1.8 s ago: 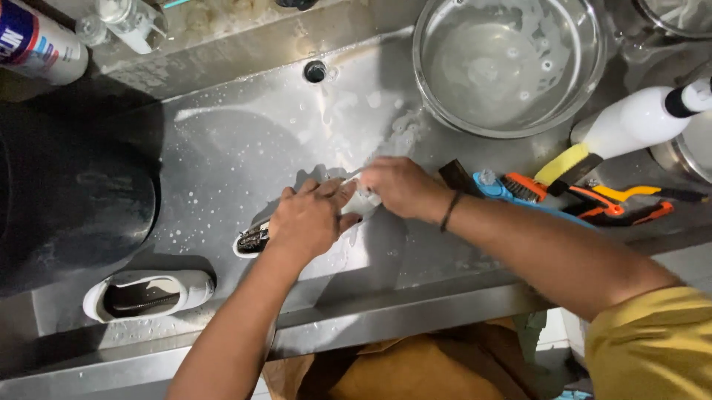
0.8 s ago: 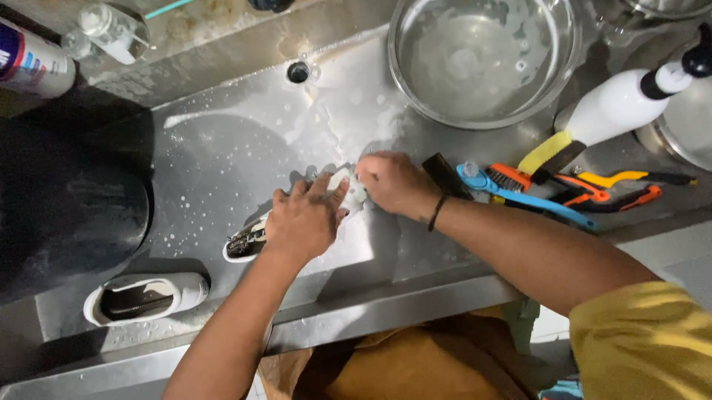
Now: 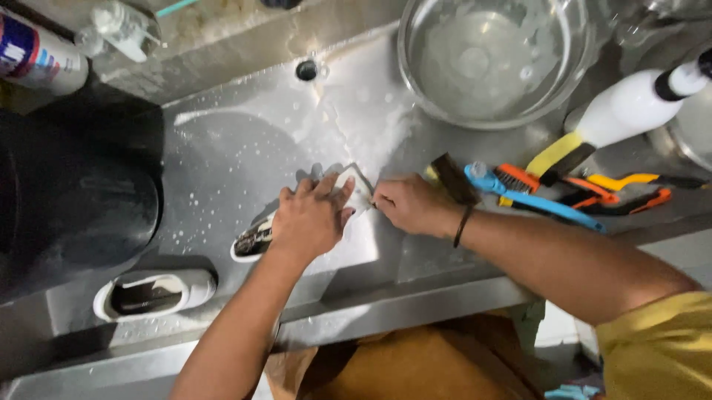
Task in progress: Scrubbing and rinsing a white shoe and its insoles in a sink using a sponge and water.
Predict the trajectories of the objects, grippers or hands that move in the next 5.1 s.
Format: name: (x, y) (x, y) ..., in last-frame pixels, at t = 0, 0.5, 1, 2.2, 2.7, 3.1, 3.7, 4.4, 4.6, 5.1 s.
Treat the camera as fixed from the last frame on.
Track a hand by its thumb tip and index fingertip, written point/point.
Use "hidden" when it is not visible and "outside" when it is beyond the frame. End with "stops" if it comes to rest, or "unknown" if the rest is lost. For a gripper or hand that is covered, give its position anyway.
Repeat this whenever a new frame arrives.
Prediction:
white sneaker with eyelets: (305, 217) (302, 217) (312, 212) (333, 206) (337, 199) (336, 198) (339, 188) (336, 186) (336, 185) (340, 194)
left hand: (347, 211)/(352, 187) (340, 211)/(330, 160) (283, 232)/(288, 224) (317, 215)/(318, 216) (312, 204)/(319, 207) (309, 204)/(319, 207) (315, 203)/(324, 220) (313, 200)/(325, 216) (312, 196)/(321, 216) (309, 199)/(318, 215)
right hand: (378, 192)/(394, 208) (419, 119)/(413, 115) (377, 157)/(379, 165) (348, 160)/(345, 160) (352, 197)/(352, 202) (340, 182)/(335, 181) (337, 220)/(325, 225) (332, 225)/(320, 228) (334, 217)/(330, 225) (340, 151)/(339, 161)

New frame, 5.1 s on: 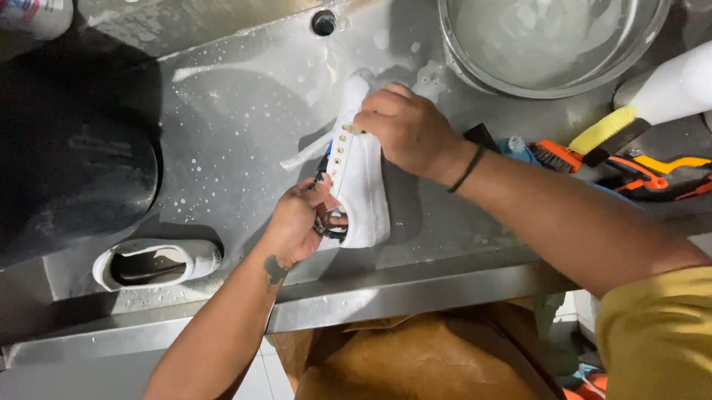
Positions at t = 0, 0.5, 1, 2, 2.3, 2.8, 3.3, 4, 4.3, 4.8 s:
white sneaker with eyelets: (358, 167) (353, 157) (354, 159) (330, 153) (312, 149) (310, 146) (374, 166) (381, 180) (366, 171) (360, 188)
small teal sponge: (355, 128) hidden hidden hidden hidden (519, 31) (490, 59) (402, 141) (406, 155) (388, 143)
left hand: (324, 171)/(334, 190) (322, 173)/(332, 188) (326, 167)/(338, 184) (296, 168)/(318, 171) (333, 251)/(329, 250) (363, 157)/(385, 90) (367, 170)/(340, 132) (371, 176)/(354, 143) (360, 171)/(337, 122) (352, 188)/(330, 126)
right hand: (365, 117)/(361, 129) (353, 208)/(360, 220) (360, 247)/(354, 245) (354, 227)/(344, 234) (499, 63)/(467, 42) (532, 28)/(522, 22) (432, 100)/(407, 123) (402, 124)/(388, 155) (428, 144)/(410, 154) (414, 130)/(386, 143)

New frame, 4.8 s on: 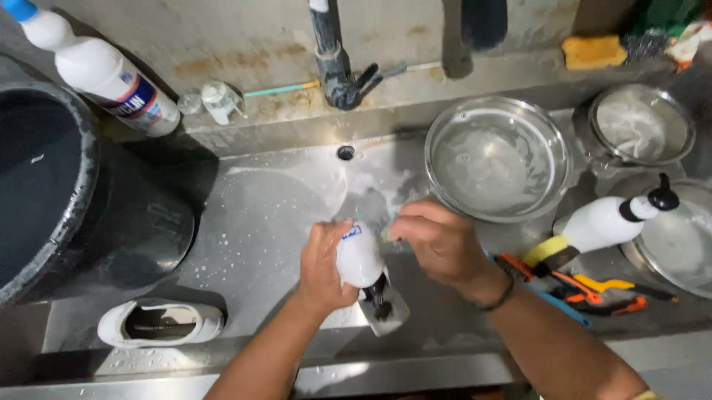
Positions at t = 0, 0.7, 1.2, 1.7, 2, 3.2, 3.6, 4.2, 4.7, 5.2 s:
white sneaker with eyelets: (364, 267) (344, 270) (339, 262) (337, 267) (333, 264) (345, 258) (350, 258) (350, 270) (343, 266) (342, 260)
small teal sponge: (387, 234) (331, 263) (326, 266) (321, 269) (318, 271) hidden hidden hidden hidden (365, 254)
left hand: (358, 266)/(349, 221) (332, 259)/(351, 215) (307, 265)/(336, 216) (312, 267)/(342, 225) (310, 267)/(337, 222) (310, 248)/(334, 214) (326, 276)/(319, 243) (322, 318)/(321, 260) (322, 300)/(317, 256) (324, 293)/(317, 251)
right hand: (403, 229)/(386, 235) (340, 260)/(330, 265) (367, 253)/(352, 258) (345, 257)/(332, 256) (324, 270)/(321, 281) (378, 253)/(365, 252) (391, 237)/(385, 235) (387, 224)/(379, 232) (383, 237)/(371, 243) (383, 239)/(369, 255)

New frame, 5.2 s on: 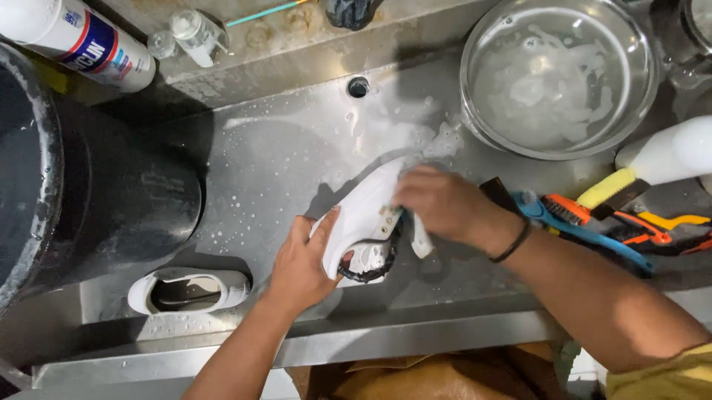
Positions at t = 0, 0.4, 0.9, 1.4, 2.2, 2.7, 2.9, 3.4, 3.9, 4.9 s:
white sneaker with eyelets: (364, 217) (370, 212) (368, 210) (362, 205) (386, 227) (389, 228) (389, 223) (386, 228) (387, 223) (387, 222)
small teal sponge: (389, 209) (395, 194) (402, 177) (409, 160) hidden hidden hidden hidden hidden hidden
left hand: (347, 254)/(334, 209) (353, 257)/(345, 209) (330, 263)/(332, 212) (333, 256)/(337, 208) (393, 231)/(372, 186) (398, 234)/(367, 210) (398, 235)/(366, 210) (399, 228)/(372, 194) (404, 227)/(375, 192) (404, 224)/(376, 193)
right hand: (410, 191)/(394, 209) (391, 223)/(369, 236) (416, 168)/(406, 182) (426, 160)/(411, 163) (406, 181)/(395, 187) (394, 199)/(382, 198) (412, 165)/(393, 166) (383, 194)/(374, 203) (378, 187)/(382, 205) (379, 197)/(377, 209)

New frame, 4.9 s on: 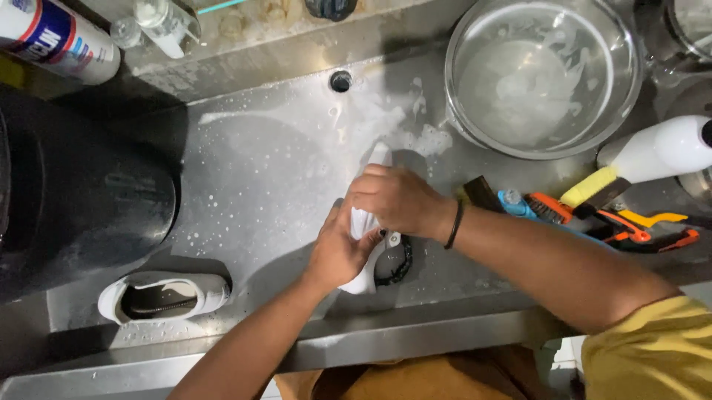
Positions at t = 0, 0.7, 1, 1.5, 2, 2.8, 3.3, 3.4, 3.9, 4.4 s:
white sneaker with eyelets: (369, 222) (376, 214) (375, 221) (374, 223) (383, 213) (372, 218) (381, 214) (376, 222) (376, 207) (340, 205)
small teal sponge: hidden hidden hidden hidden (423, 138) (401, 143) (390, 146) (387, 146) (371, 142) (319, 256)
left hand: (387, 225)/(359, 193) (390, 220)/(358, 179) (395, 223)/(361, 176) (392, 231)/(361, 187) (393, 203)/(373, 159) (395, 211)/(372, 165) (404, 206)/(376, 164) (404, 206)/(374, 166) (390, 224)/(361, 150) (363, 229)/(327, 160)
right hand: (362, 197)/(360, 209) (383, 141)/(376, 152) (383, 156)/(372, 160) (381, 177)/(363, 185) (422, 137)/(419, 122) (369, 188)/(363, 189) (394, 130)/(389, 143) (382, 161)/(374, 171) (390, 138)/(377, 128) (328, 271)/(326, 267)

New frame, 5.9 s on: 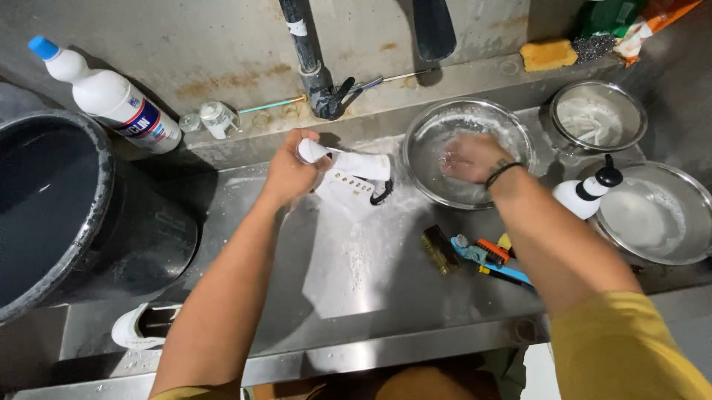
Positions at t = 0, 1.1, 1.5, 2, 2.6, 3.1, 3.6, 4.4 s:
white sneaker with eyelets: (349, 172) (335, 187) (333, 195) (339, 205) (334, 228) (330, 221) (322, 217) (320, 245)
small teal sponge: hidden hidden hidden hidden (481, 196) (470, 176) (455, 173) (337, 213)
left hand: (332, 164)/(319, 144) (284, 190)/(284, 205) (283, 201)/(291, 221) (323, 240)/(323, 205) (316, 270)/(321, 233) (316, 263)/(314, 225) (323, 255)/(309, 220) (340, 259)/(315, 219)
right hand: (453, 140)/(447, 145) (438, 141)/(435, 144) (464, 146)/(462, 144) (420, 186)/(419, 195) (490, 198)/(478, 191) (474, 182)/(464, 165) (457, 177)/(455, 170) (344, 219)/(338, 211)

